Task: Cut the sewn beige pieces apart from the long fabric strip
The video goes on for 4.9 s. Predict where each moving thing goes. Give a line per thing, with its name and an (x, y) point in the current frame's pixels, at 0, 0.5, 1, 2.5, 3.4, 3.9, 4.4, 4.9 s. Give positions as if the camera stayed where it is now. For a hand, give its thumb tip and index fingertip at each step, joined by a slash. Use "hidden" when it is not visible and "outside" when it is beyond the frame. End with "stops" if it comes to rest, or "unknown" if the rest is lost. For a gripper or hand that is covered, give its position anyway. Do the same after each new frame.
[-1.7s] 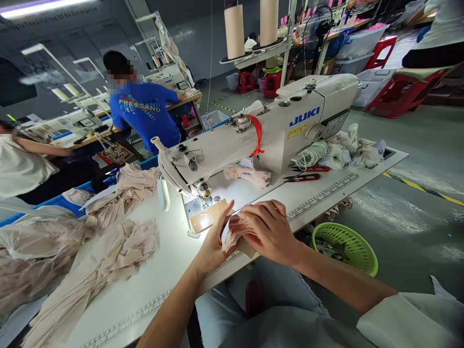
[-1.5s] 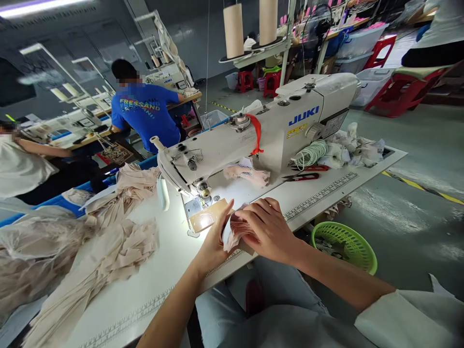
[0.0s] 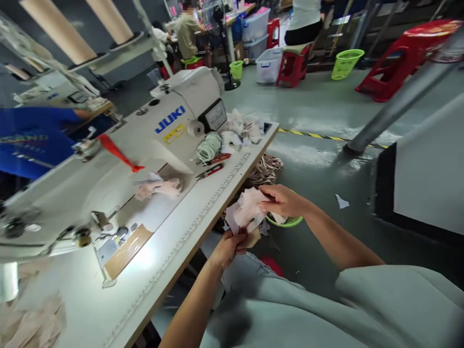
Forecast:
stack of pale pink fabric pieces: (246, 210) (316, 197) (288, 210) (101, 271) (60, 325) (80, 298) (84, 290) (84, 294)
left hand: (251, 236)/(248, 234) (283, 211)/(281, 210) (280, 201)/(280, 196) (92, 271)/(100, 271) (56, 314)/(74, 316) (61, 298)/(86, 302) (58, 289)/(83, 286) (63, 289)/(91, 285)
right hand: (259, 207)/(270, 203) (318, 198)/(313, 195) (292, 211)/(298, 211) (100, 274)/(116, 255) (76, 337)/(68, 329) (104, 269)/(94, 269) (109, 261)/(108, 259) (97, 276)/(105, 263)

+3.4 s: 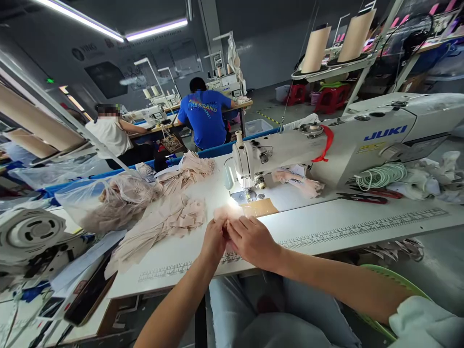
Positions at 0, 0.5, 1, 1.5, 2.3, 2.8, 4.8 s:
stack of pale pink fabric pieces: (225, 220) (234, 214) (231, 211) (232, 213) (233, 211) (230, 212) (233, 218)
left hand: (231, 214)/(227, 221) (233, 207)/(232, 219) (228, 200)/(228, 208) (232, 202)/(233, 211) (234, 212)/(232, 214) (235, 215)/(233, 212) (236, 215)/(233, 220)
right hand: (231, 235)/(227, 226) (250, 208)/(244, 203) (249, 206)/(248, 204) (243, 209)/(245, 205) (241, 211)/(244, 202) (243, 218)/(244, 224) (241, 208)/(240, 210)

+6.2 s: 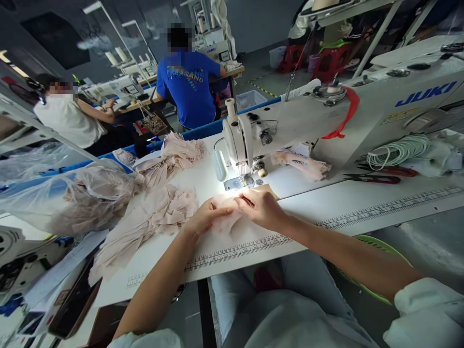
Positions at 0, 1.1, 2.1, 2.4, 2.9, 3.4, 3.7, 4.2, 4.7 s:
stack of pale pink fabric pieces: (227, 214) (238, 206) (294, 172) (292, 172) (295, 169) (295, 173) (293, 172) (296, 172) (290, 176)
left hand: (235, 211)/(235, 208) (241, 210)/(235, 217) (282, 166)/(280, 164) (276, 168)/(277, 159) (282, 173)/(286, 170) (286, 174)/(288, 171) (280, 172)/(284, 167) (287, 170)/(285, 174) (221, 200)/(221, 206)
right hand: (239, 198)/(241, 205) (236, 218)/(230, 187) (297, 164)/(293, 162) (295, 165)/(296, 166) (304, 155)/(299, 147) (299, 168)/(297, 167) (299, 166)/(297, 170) (300, 174)/(296, 171) (303, 175)/(299, 174)

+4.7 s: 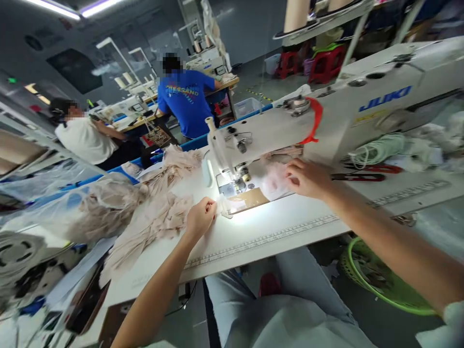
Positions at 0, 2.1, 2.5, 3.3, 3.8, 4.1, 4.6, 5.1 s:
left hand: (214, 205)/(214, 210) (131, 176)/(129, 170) (164, 225)/(164, 222) (153, 219)/(153, 219) (154, 221)/(159, 220) (160, 231)/(164, 229) (164, 233)/(167, 229) (164, 231)/(164, 232)
right hand: (289, 177)/(286, 176) (295, 170)/(291, 168) (293, 172)/(288, 170) (289, 174)/(283, 179) stops

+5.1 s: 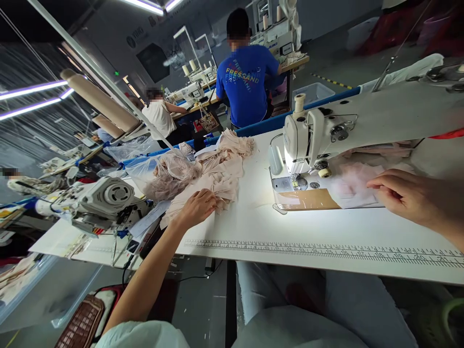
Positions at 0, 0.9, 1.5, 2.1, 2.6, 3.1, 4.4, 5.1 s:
long beige fabric strip: hidden (251, 211) (252, 212) (255, 216) (262, 213) (261, 212) (255, 198) (254, 197)
left hand: (215, 207)/(215, 208) (286, 196)/(279, 200) (282, 190)/(275, 194) (290, 195)/(280, 200) (288, 194)/(284, 198) (288, 194)/(284, 197) (292, 197)/(300, 191) (290, 198)/(301, 190)

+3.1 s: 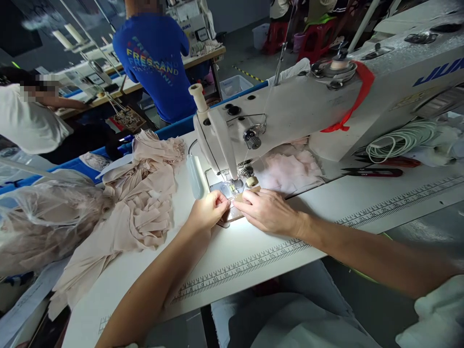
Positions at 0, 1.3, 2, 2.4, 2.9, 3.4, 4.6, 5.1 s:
long beige fabric strip: (202, 237) (192, 220) (190, 219) (189, 216) (185, 217) (195, 246) (180, 247) (179, 246)
left hand: (227, 203)/(223, 208) (230, 206)/(237, 195) (229, 207)/(238, 195) (228, 205)/(237, 195) (226, 199)/(229, 190) (215, 209)/(212, 215) unknown
right hand: (245, 209)/(237, 205) (252, 191)/(250, 196) (245, 174)/(252, 181) (245, 176)/(251, 183) (249, 177)/(254, 184) (229, 215)/(234, 207) (246, 200)/(241, 199) unknown

